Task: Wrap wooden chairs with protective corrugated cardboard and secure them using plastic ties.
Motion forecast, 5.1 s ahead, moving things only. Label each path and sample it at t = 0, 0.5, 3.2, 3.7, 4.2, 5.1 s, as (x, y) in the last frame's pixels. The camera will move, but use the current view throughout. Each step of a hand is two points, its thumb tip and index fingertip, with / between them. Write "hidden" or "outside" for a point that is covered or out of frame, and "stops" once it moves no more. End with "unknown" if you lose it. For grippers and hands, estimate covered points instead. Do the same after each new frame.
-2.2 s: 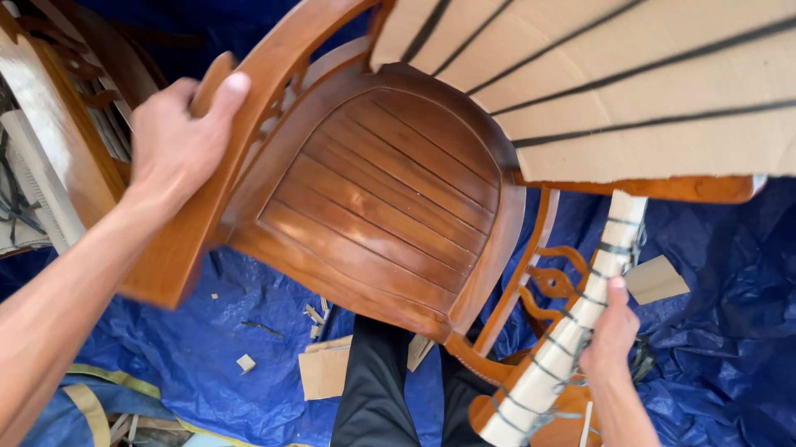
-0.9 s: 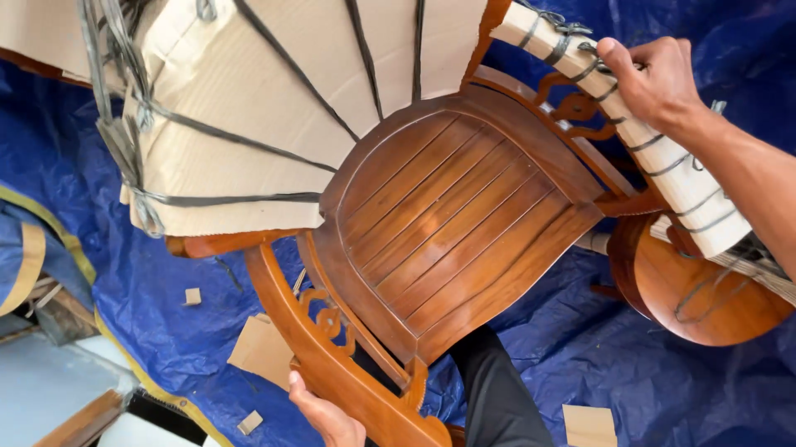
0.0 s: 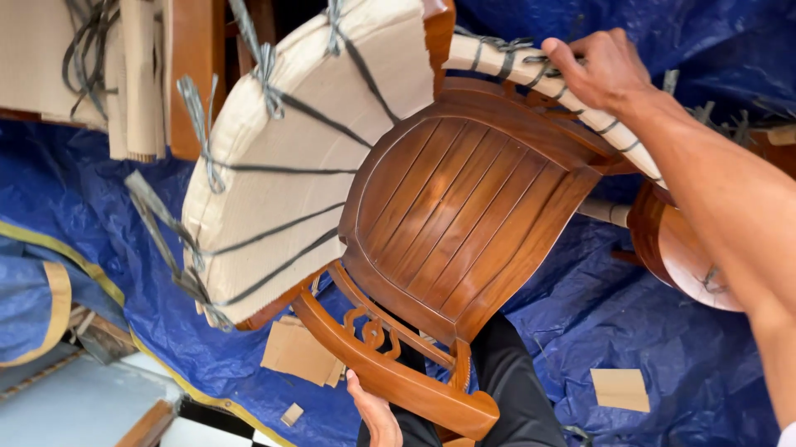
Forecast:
wooden armchair with cardboard-wrapped backrest: (417, 199) (462, 205) (500, 173) (500, 184) (580, 189) (554, 232)
left hand: (348, 376)/(361, 362) (270, 334)/(260, 331) unknown
right hand: (550, 48)/(569, 73) (657, 163)/(708, 142) (561, 279)/(589, 285) (575, 291)/(597, 297) (659, 250)/(673, 242) (668, 301)/(669, 286)

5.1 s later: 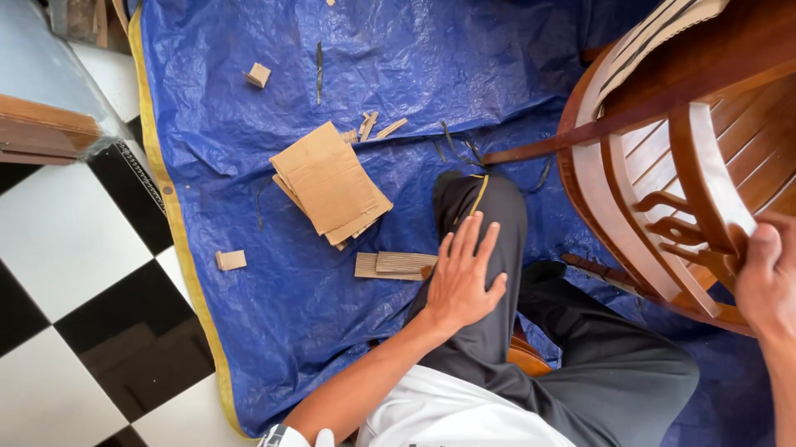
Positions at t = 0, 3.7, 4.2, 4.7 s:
wooden armchair with cardboard-wrapped backrest: (690, 161) (619, 253) (613, 226) (603, 195)
long corrugated cardboard strip: hidden outside (325, 175) (466, 262)
printed cardboard piece: hidden (390, 11) (357, 165) hidden
left hand: (504, 277)/(493, 222) (390, 43)/(382, 38) (354, 194)/(343, 193) (454, 251)/(452, 240)
right hand: (768, 236)/(753, 239) (515, 365)/(520, 353) (530, 306)/(537, 299) (536, 233)/(546, 220)

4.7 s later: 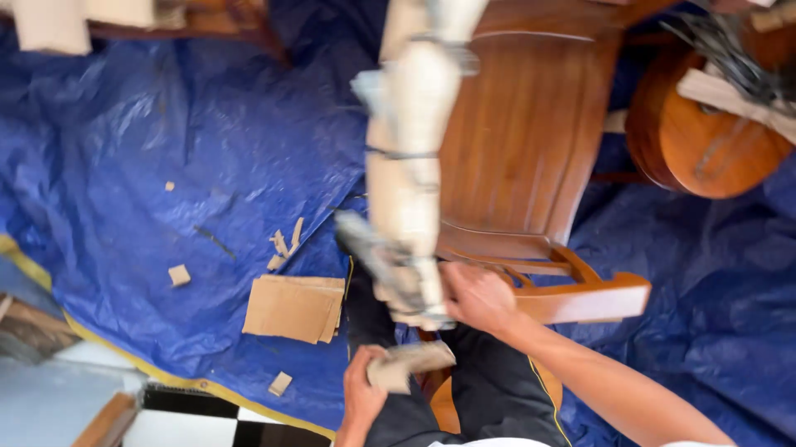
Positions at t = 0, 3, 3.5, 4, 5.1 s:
long corrugated cardboard strip: (404, 366) (496, 246) (502, 246) (509, 239) (581, 245)
printed cardboard piece: hidden (526, 270) (529, 269) (541, 262) (612, 255)
bundle of dark plastic ties: (734, 62) hidden hidden outside (527, 165)
left hand: (389, 364)/(381, 355) (516, 273)/(488, 258) (519, 271)/(491, 260) (523, 269)/(507, 258) (566, 293)/(529, 268)

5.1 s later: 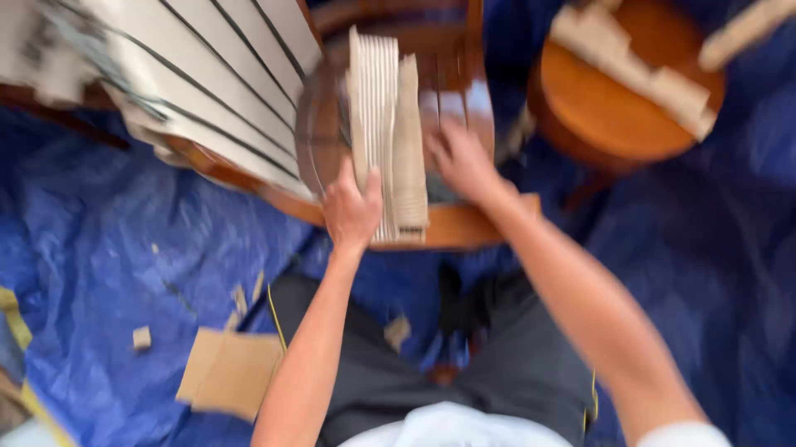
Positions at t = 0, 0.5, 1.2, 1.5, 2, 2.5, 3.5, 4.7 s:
long corrugated cardboard strip: (373, 130) (421, 158) (404, 161) (406, 169) (409, 171) (421, 181) (416, 179) (420, 163)
printed cardboard piece: (410, 149) (452, 201) (435, 197) (433, 212) (429, 216) (438, 230) (442, 231) (447, 193)
bundle of dark plastic ties: (435, 186) (365, 135) stops
left hand: (381, 176)/(360, 169) (406, 184)/(399, 167) (391, 192)/(383, 167) (396, 199)/(381, 175) (400, 210)/(381, 190) (413, 211)/(390, 189) (394, 202)/(386, 170) (395, 193)/(381, 181)
right hand: (431, 159)/(431, 151) (450, 183)/(454, 183) (436, 196)/(438, 183) (434, 198)/(437, 187) (427, 206)/(441, 206) (434, 202)/(458, 211) (436, 217)/(453, 202) (452, 165)/(456, 142)

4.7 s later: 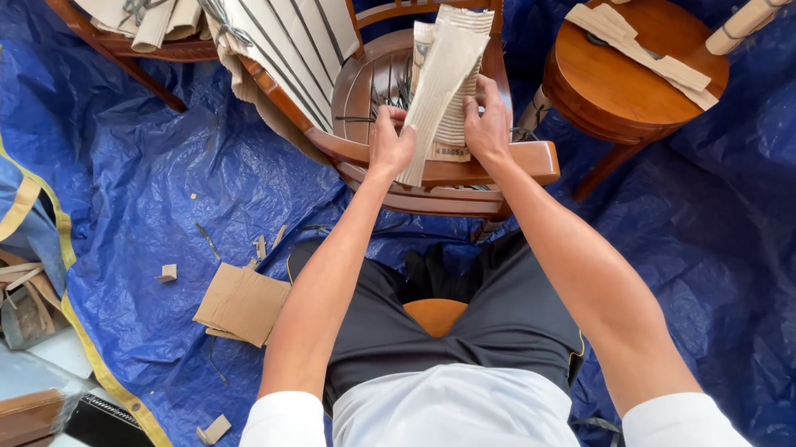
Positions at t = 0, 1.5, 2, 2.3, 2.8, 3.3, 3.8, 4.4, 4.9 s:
long corrugated cardboard strip: (439, 99) (417, 42) (457, 99) (426, 139) (404, 146) (417, 152) (423, 153) (479, 156) (481, 156)
printed cardboard piece: (460, 99) (400, 94) stops
short corrugated cardboard piece: (466, 25) (443, 100) (447, 92) stops
left hand: (414, 126)/(403, 116) (388, 74)/(394, 55) (401, 121)/(413, 106) (380, 155)/(394, 135) (377, 158)/(379, 136) (405, 164)/(391, 129) (449, 183)/(437, 135) (512, 178)/(500, 125) (494, 163)/(487, 126)
right hand: (468, 96)/(474, 75) (450, 112)/(454, 111) (513, 77)/(519, 74) (515, 111)/(500, 105) (437, 167)/(448, 138) (450, 176)/(459, 135) (487, 180)/(489, 136) (527, 178)/(530, 126) (550, 145)/(549, 122)

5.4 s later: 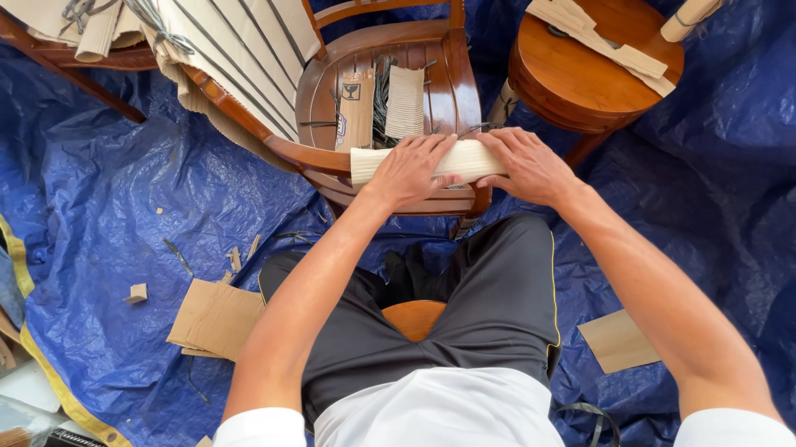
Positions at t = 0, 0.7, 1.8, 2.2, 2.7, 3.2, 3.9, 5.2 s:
long corrugated cardboard strip: (438, 163) (438, 157) (433, 162) (428, 163) (437, 159) (438, 157) (437, 164) (452, 173)
left hand: (461, 172)/(450, 131) (445, 184)/(421, 141) (424, 194)/(411, 155) (420, 197)/(394, 154) (452, 188)/(427, 144) (442, 185)/(414, 149) (440, 192)/(416, 157) (444, 204)/(410, 164)
right hand: (479, 184)/(481, 133) (462, 184)/(475, 137) (448, 192)/(468, 150) (444, 190)/(469, 150) (444, 191)/(461, 143) (446, 176)/(463, 141) (449, 187)/(459, 150) (501, 142)/(518, 148)

